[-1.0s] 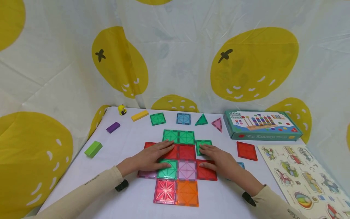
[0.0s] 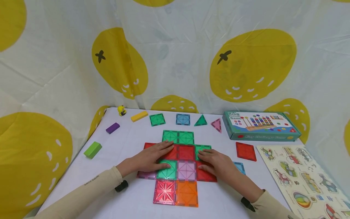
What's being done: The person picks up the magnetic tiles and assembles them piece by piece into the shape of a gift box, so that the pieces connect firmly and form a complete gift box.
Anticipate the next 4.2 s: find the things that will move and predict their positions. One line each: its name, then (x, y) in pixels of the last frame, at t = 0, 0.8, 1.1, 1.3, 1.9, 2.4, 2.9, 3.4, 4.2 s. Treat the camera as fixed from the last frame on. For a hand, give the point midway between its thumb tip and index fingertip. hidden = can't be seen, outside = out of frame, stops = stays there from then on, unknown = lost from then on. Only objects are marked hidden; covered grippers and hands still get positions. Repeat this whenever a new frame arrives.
left hand: (174, 158) (174, 158) (175, 157) (175, 157) (179, 137) (182, 137) (182, 135) (181, 133) (177, 135)
right hand: (201, 162) (195, 164) (182, 164) stops

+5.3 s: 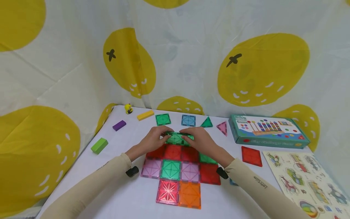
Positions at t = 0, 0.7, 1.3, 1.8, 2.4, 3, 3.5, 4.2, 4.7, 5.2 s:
red square magnetic tile: (156, 153) (156, 153) (156, 150) (157, 148) (164, 146) stops
pink square magnetic tile: (152, 168) (152, 168) (152, 168) (152, 166) (159, 164) stops
left hand: (175, 136) (151, 150) (152, 152) (151, 148) (162, 143) (168, 138) (171, 132) stops
right hand: (184, 136) (183, 137) (183, 137) (184, 137) (184, 138) (183, 138) (185, 136) (218, 159) (218, 158) (218, 153)

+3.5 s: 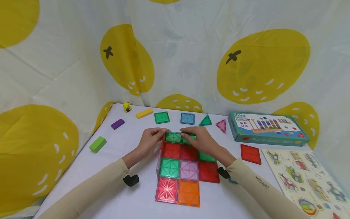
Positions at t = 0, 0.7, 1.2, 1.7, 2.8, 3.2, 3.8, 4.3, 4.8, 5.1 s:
green square magnetic tile: (207, 156) (207, 153) (207, 152) (206, 150) (201, 146) stops
red square magnetic tile: (209, 172) (209, 172) (209, 171) (208, 169) (202, 167) stops
red starburst square magnetic tile: (167, 190) (167, 190) (167, 190) (167, 190) (167, 190) (167, 190) hidden hidden hidden (175, 193)
left hand: (170, 131) (169, 131) (169, 131) (169, 131) (169, 131) (172, 130) (194, 190) (189, 194) (188, 196) (184, 199)
right hand: (184, 134) (217, 158) (217, 156) (217, 152) (205, 141) (200, 135) stops

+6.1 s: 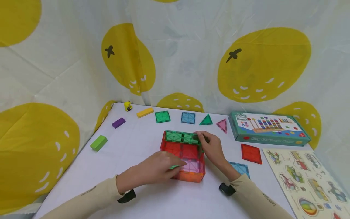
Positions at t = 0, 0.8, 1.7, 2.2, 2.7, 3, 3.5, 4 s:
left hand: (187, 169) (172, 127) (171, 130) stops
right hand: (199, 134) (200, 134) (200, 134) (200, 124) (192, 120) (191, 120) (193, 119) (197, 121)

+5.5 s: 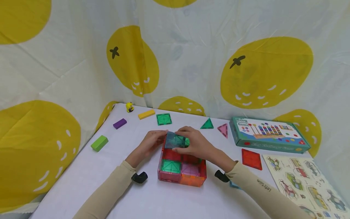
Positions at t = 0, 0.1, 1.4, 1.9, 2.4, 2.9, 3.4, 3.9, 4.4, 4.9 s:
green square magnetic tile: (164, 119) (164, 119) (164, 119) (164, 119) (164, 119) (167, 120) (181, 123) (189, 120) (196, 132) (195, 144)
right hand: (177, 143) (177, 143) (186, 126) (177, 120) (170, 119) (171, 121) (185, 122) (193, 122) (200, 135) (200, 147)

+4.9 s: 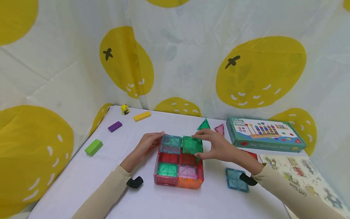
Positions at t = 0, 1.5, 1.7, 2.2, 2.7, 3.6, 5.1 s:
blue square magnetic tile: (237, 180) (237, 180) (237, 180) (237, 179) (236, 179) (224, 168) (165, 166)
right hand: (197, 148) (222, 155) (227, 163) (233, 177) (233, 180) (221, 169) (163, 167)

